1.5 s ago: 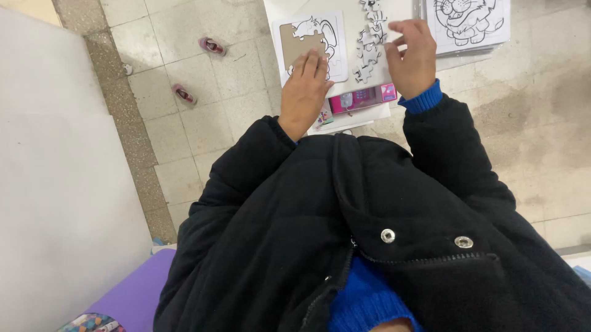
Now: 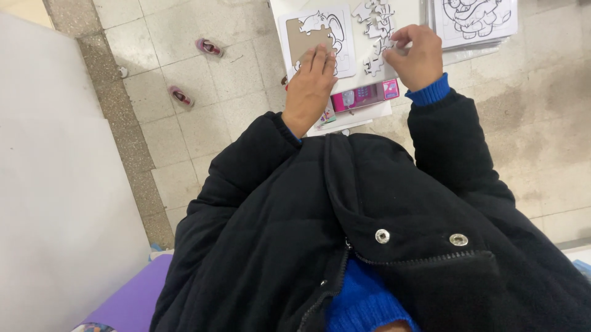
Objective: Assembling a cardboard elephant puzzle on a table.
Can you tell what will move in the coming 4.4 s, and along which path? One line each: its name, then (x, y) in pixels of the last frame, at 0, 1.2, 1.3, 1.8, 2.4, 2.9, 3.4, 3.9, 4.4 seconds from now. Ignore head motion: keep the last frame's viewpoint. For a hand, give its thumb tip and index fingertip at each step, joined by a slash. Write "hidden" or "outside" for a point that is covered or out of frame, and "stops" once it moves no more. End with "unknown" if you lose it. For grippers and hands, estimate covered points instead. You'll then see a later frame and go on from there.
white jigsaw piece with black lines: (373, 66) (370, 62) (371, 60) (368, 69) (332, 68) (280, 35) (286, 28) (298, 38) (310, 63)
left hand: (335, 79)/(331, 52) (322, 80)/(332, 53) (322, 79)/(332, 53) (324, 79)/(335, 60) (329, 69)/(334, 53) (291, 22)/(289, 24) (290, 24)/(290, 17) (299, 39)/(299, 31) (305, 90)/(305, 76)
right hand: (387, 51)/(397, 41) (366, 69)/(377, 50) (362, 73)/(375, 49) (368, 79)/(371, 74) (348, 73)/(344, 73) (322, 61)/(320, 34) (323, 66)/(319, 41) (330, 52)/(324, 31) (321, 63)/(315, 49)

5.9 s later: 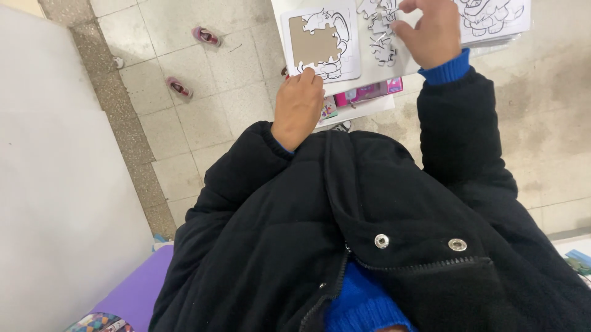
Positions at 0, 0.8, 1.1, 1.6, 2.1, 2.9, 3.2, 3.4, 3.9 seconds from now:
mostly blank white jigsaw piece: (390, 18) (382, 25) (372, 22) (303, 44) (298, 50) (295, 45) (300, 46) stops
left hand: (322, 94)/(318, 90) (320, 93)/(317, 86) (320, 94)/(318, 84) (311, 93)/(314, 78) stops
right hand: (396, 24)/(405, 11) (374, 34)/(384, 21) (372, 23)/(377, 20) (302, 45)/(300, 36) (302, 48)/(296, 42) (298, 42)/(296, 33) (303, 45)/(299, 35) (303, 49)/(303, 44) (304, 52)/(301, 38)

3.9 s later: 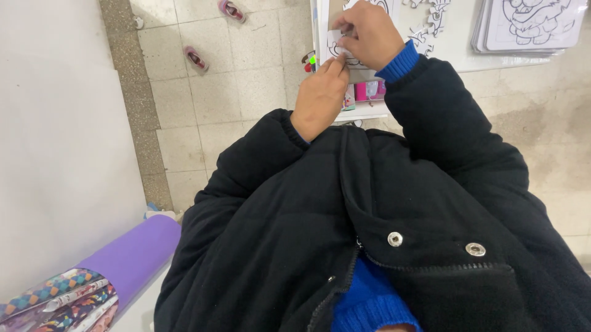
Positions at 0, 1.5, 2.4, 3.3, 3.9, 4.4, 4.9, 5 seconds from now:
mostly blank white jigsaw piece: (335, 38) (335, 1) (416, 14) hidden hidden hidden hidden hidden
white jigsaw piece with black stripe: hidden hidden hidden hidden (445, 24) (405, 31) (380, 25) (381, 27)
left hand: (338, 84)/(343, 66) (344, 87)/(344, 73) (346, 86)/(350, 72) (349, 89)/(356, 64) stops
right hand: (338, 41)/(338, 26) (340, 13)/outside (422, 19)/(425, 16) unknown

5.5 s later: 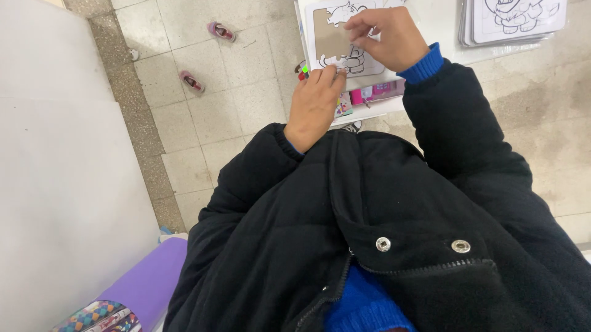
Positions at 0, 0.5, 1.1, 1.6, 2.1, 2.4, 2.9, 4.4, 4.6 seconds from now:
white jigsaw piece with black stripe: (368, 32) (354, 41) (410, 32) (404, 34) (404, 34) hidden hidden hidden hidden
left hand: (334, 93)/(343, 69) (332, 93)/(342, 68) (332, 93)/(341, 68) (331, 89)/(336, 74) (331, 91)/(333, 82) (330, 90)/(331, 81) (331, 91)/(330, 88) (337, 98)/(338, 71) (338, 98)/(339, 70)
right hand: (356, 38)/(349, 24) (359, 35)/(359, 28) (415, 27)/(416, 24) unknown

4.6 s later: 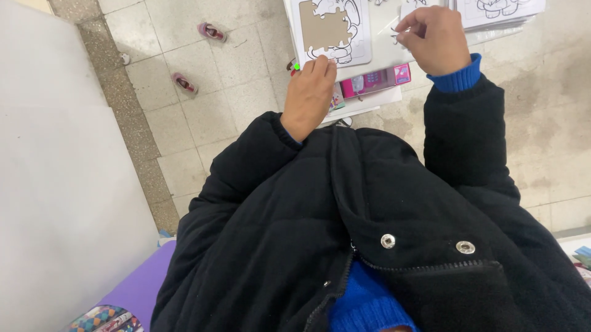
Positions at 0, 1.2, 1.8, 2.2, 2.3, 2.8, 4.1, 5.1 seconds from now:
small white jigsaw piece: (397, 34) (341, 31) (334, 42) (333, 43) (332, 43) (355, 33) hidden hidden
left hand: (331, 89)/(332, 61) (324, 85)/(333, 62) (326, 86)/(331, 69) (325, 85)/(329, 73) (325, 85)/(328, 73) (324, 87)/(328, 78) (326, 86)/(331, 67) (327, 85)/(332, 66)
right hand: (399, 35)/(403, 31) (342, 22)/(343, 16) (338, 36)/(339, 30) (337, 38)/(344, 33) (337, 39)/(343, 34) (368, 32)/(370, 29) (407, 19)/(411, 16) (332, 45)/(332, 37)

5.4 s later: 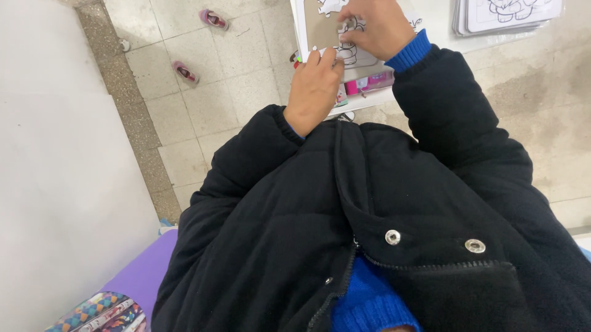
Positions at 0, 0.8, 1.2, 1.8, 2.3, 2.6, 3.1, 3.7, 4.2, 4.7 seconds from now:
left hand: (332, 78)/(338, 61) (333, 79)/(337, 68) (333, 77)/(337, 66) (334, 77)/(340, 63) (335, 76)/(340, 65) (334, 77)/(340, 66) (336, 75)/(338, 69) (337, 70)/(341, 46) (334, 69)/(340, 54) (338, 64)/(346, 31)
right hand: (341, 35)/(344, 21) (349, 36)/(351, 19) (348, 34)/(351, 27) (347, 36)/(351, 31) (370, 12)/(373, 11) (368, 31)/(363, 23) (366, 40)/(362, 39) (368, 55)/(361, 41) (371, 63)/(358, 49) (376, 68)/(360, 49)

